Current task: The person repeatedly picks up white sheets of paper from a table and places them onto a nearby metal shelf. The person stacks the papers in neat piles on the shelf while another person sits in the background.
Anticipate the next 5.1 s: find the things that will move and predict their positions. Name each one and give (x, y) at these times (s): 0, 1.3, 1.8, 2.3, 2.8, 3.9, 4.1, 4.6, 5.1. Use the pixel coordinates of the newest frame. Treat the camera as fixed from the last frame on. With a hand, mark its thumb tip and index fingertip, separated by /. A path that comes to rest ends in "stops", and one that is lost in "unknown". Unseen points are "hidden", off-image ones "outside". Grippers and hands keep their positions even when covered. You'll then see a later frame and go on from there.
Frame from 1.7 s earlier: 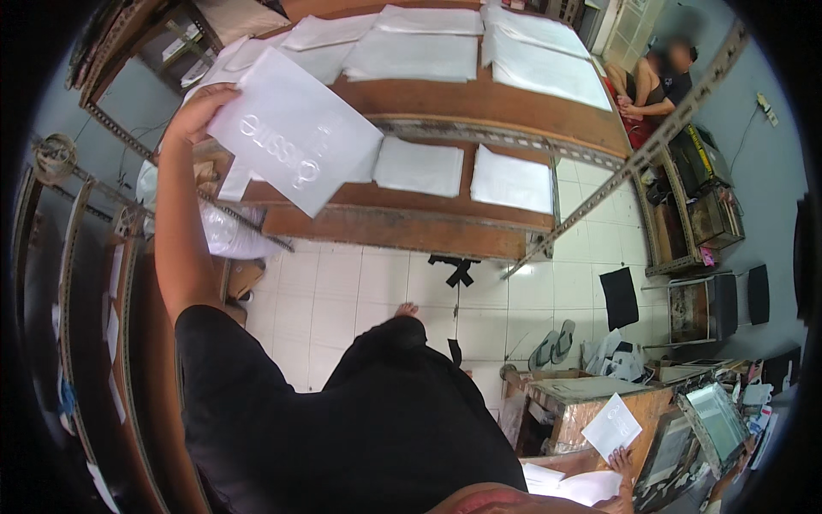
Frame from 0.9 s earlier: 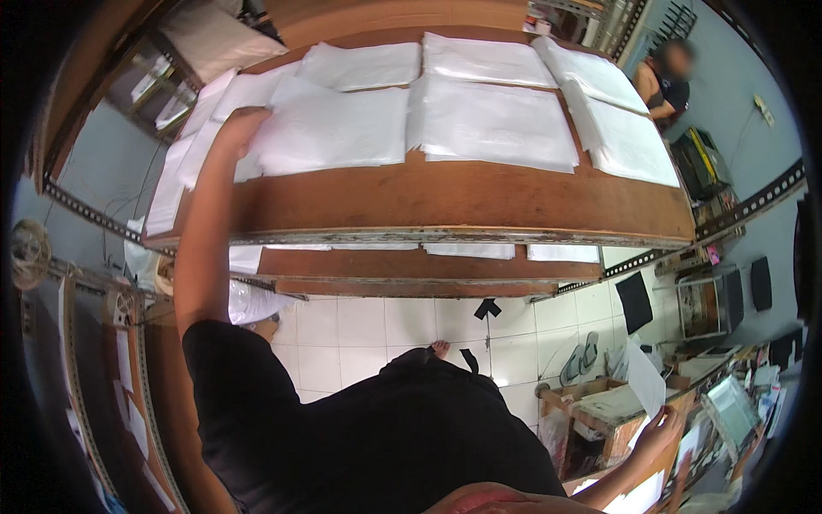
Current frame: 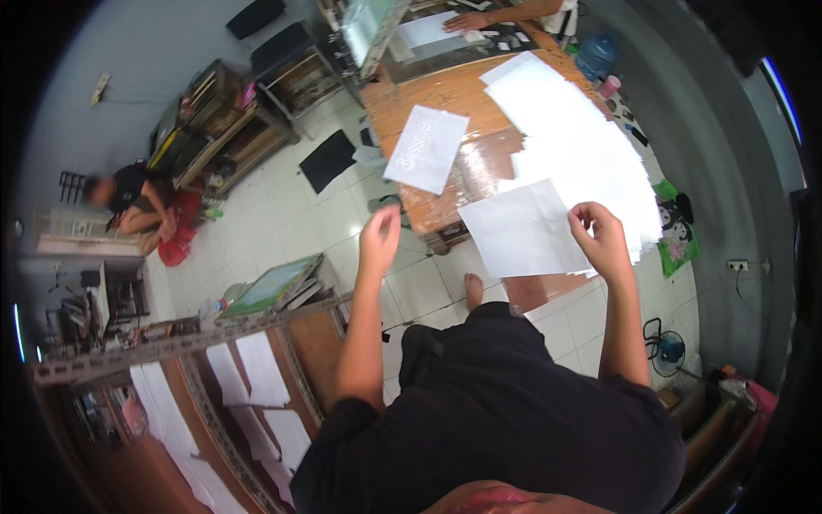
white printed sheet: (524, 231) (418, 321) (387, 339) (382, 337) (380, 382) (375, 388) (378, 417) (439, 392) (464, 392)
white printed sheet: (426, 149) (356, 373) (395, 510) outside outside hidden hidden hidden hidden
white printed sheet: hidden hidden hidden hidden hidden hidden hidden (510, 193) (492, 165)
left hand: (397, 218)/(396, 210) (351, 404)/(351, 405) outside outside outside outside (391, 453)/(376, 445) (431, 413)/(429, 409) (461, 419)/(459, 412)
right hand: (574, 220)/(577, 218) (425, 295)/(425, 288) (392, 332)/(392, 323) (398, 333)/(400, 328) (386, 367)/(389, 360) (391, 373)/(389, 366) (404, 419)/(401, 415) (475, 331)/(472, 319) (493, 123)/(484, 119)

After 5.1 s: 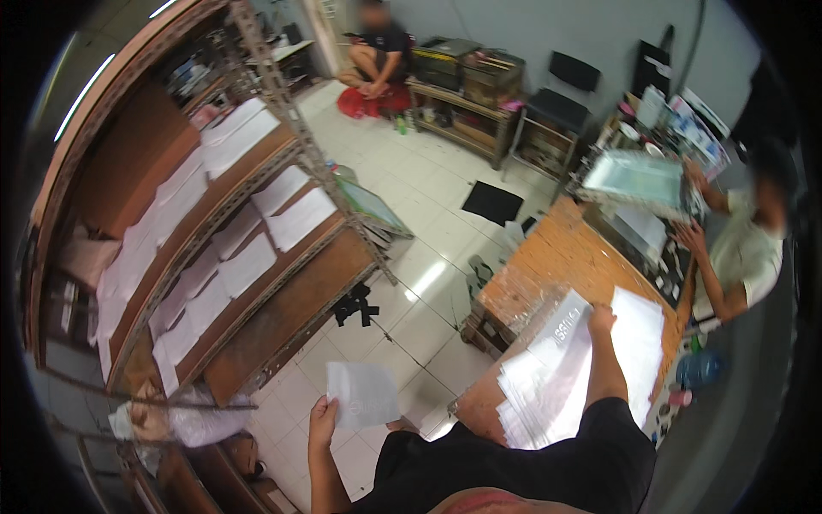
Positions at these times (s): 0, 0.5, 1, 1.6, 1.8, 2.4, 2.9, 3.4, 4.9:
white printed sheet: (363, 393) (314, 425) (257, 408) (124, 351) (115, 325) (126, 320) (122, 277) stops
white printed sheet: (561, 329) (486, 331) (379, 294) (369, 309) (345, 311) (352, 322) (367, 320) (357, 386) (303, 500)
white printed sheet: hidden hidden hidden hidden hidden hidden hidden (544, 347) (381, 365)
left hand: (336, 401)/(341, 398) (293, 444)/(296, 440) (233, 423)/(236, 422) (97, 348)/(99, 348) (87, 328)/(90, 328) (104, 330)/(101, 326) (195, 312)/(194, 303) (362, 393)/(361, 385) outside
right hand: (594, 313)/(593, 305) (511, 321)/(512, 312) (404, 301)/(411, 292) (383, 308)/(384, 307) (366, 311)/(369, 306) (373, 321)/(381, 315) (378, 331)/(388, 330) (361, 396)/(364, 389) (402, 363)/(410, 352)

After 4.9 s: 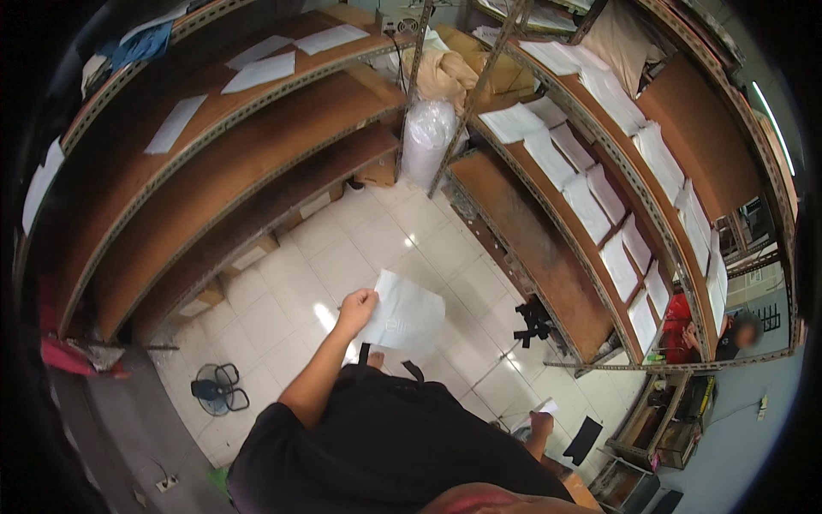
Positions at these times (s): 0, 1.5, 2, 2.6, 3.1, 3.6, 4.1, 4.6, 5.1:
white printed sheet: (405, 315) (579, 64) (607, 58) stops
white printed sheet: (547, 409) (521, 327) (532, 340) (587, 403) (594, 439) (592, 399) (563, 306) (615, 111) (595, 56)
white printed sheet: hidden hidden hidden hidden outside outside (554, 502) (550, 407) (581, 335)
left hand: (376, 295)/(379, 298) (592, 57)/(589, 54) (627, 55)/(628, 55) (560, 394)/(564, 396) (567, 402)/(564, 401) (564, 352)/(559, 349) (520, 278)/(522, 278) (535, 71)/(538, 71) (562, 54)/(559, 48)
right hand: (530, 412)/(536, 418) (512, 338)/(506, 343) (517, 356)/(511, 362) (559, 400)/(563, 401) outside outside (546, 513)/(547, 513) (551, 431)/(551, 432) (583, 356)/(584, 357)

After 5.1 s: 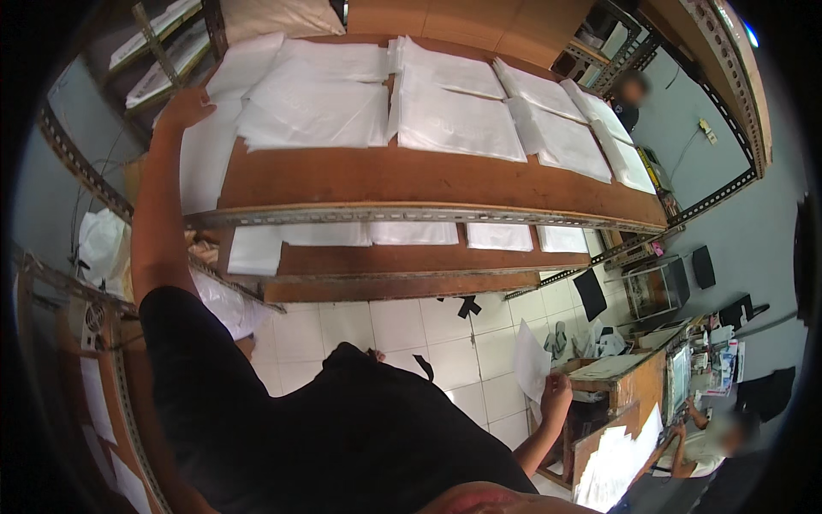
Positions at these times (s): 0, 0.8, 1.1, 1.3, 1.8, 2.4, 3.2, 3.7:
white printed sheet: (308, 113) (308, 113) (308, 105) (309, 105) (308, 96) (308, 106) hidden hidden
white printed sheet: (205, 154) (228, 107) (228, 107) (228, 107) (228, 107) (228, 107) hidden hidden
white printed sheet: (532, 361) (519, 357) (527, 351) (528, 358) (519, 340) (513, 346) (562, 355) (560, 366)
white printed sheet: hidden hidden hidden hidden hidden hidden (658, 413) (626, 412)
left hand: (212, 109)/(203, 103) (258, 64)/(249, 72) (259, 73)/(257, 73) (261, 75)/(259, 74) (237, 95)/(238, 96) (226, 114)/(221, 115) (567, 380)/(558, 378) (568, 366)/(562, 366)
right hand: (550, 380)/(552, 378) (544, 376)/(546, 375) (542, 375)/(544, 374) (543, 375)/(544, 375) (535, 362)/(537, 361) (536, 366)/(537, 366) (595, 392)/(604, 390) (636, 414)/(638, 412)

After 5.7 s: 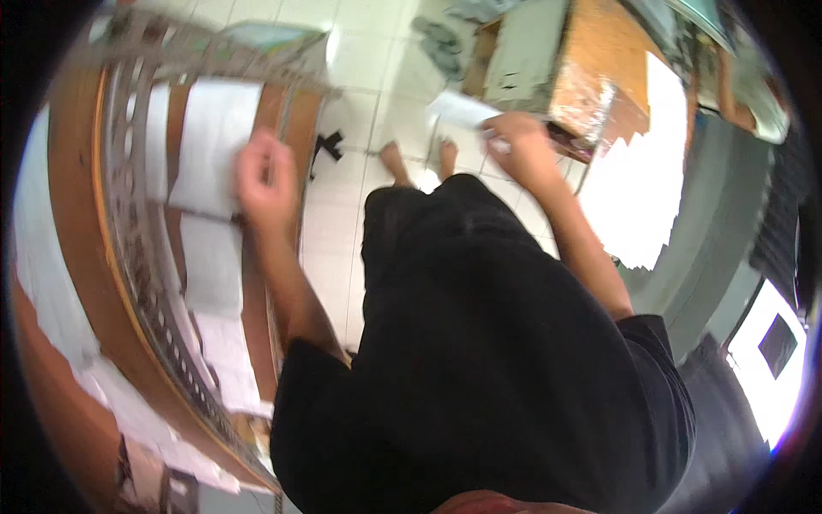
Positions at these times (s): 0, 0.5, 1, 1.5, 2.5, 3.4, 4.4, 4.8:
white printed sheet: (465, 111) (560, 114) (433, 129) (360, 194) hidden (140, 169) stops
white printed sheet: hidden hidden (602, 99) (591, 96) (478, 49) (516, 161) (448, 183) (447, 206)
left hand: (267, 150)/(262, 154) (468, 111)/(457, 106) (375, 157)/(368, 148) (313, 226)/(305, 220) (201, 201)/(199, 206) (492, 162)/(482, 158) (412, 168)/(409, 163) (384, 194)/(382, 187)
right hand: (500, 135)/(497, 129) (552, 116)/(557, 99) (647, 90)/(646, 85) (626, 75)/(629, 75) (536, 62)/(545, 59) (526, 170)/(530, 153) (555, 201)/(563, 183) (575, 207)/(577, 195)

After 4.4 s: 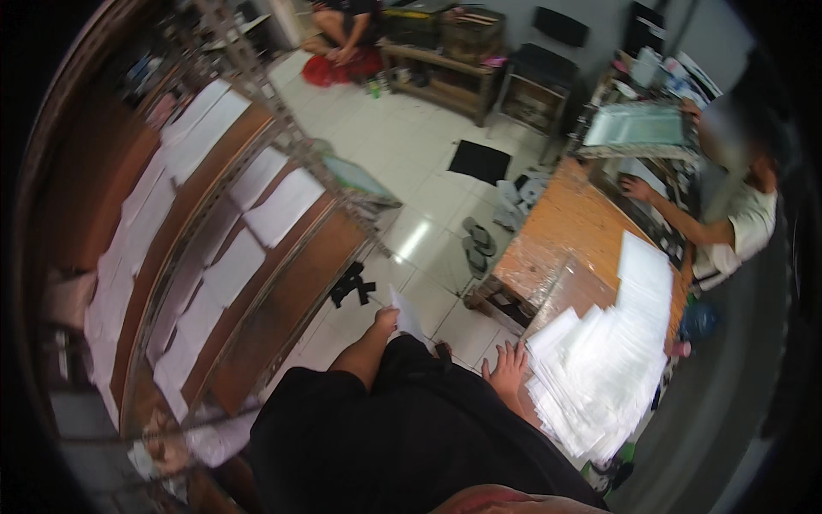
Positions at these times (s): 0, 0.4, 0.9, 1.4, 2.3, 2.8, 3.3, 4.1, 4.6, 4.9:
white printed sheet: (407, 317) (386, 318) (362, 318) (290, 309) (220, 228) stops
white printed sheet: hidden hidden (593, 282) (586, 270) (442, 274) (425, 263) (393, 272) (483, 307) (445, 287) (372, 284)
white printed sheet: hidden hidden hidden hidden hidden hidden hidden hidden (608, 266) (578, 310)
left hand: (398, 309)/(399, 307) (366, 313)/(371, 312) (335, 324)/(338, 327) (292, 320)/(289, 321) (199, 255)/(195, 244) (203, 250)/(198, 247) (362, 276)/(361, 258) (467, 315)/(472, 312) (419, 282)/(419, 279) (337, 288)/(337, 284)
right hand: (488, 361)/(501, 347) (496, 361)/(502, 351) (610, 260)/(612, 250) (605, 235)/(608, 233) (463, 277)/(476, 273) (443, 269)/(458, 266) (409, 286)/(409, 282) (493, 319)/(502, 306) (619, 269)/(623, 263) (605, 272)/(610, 275)

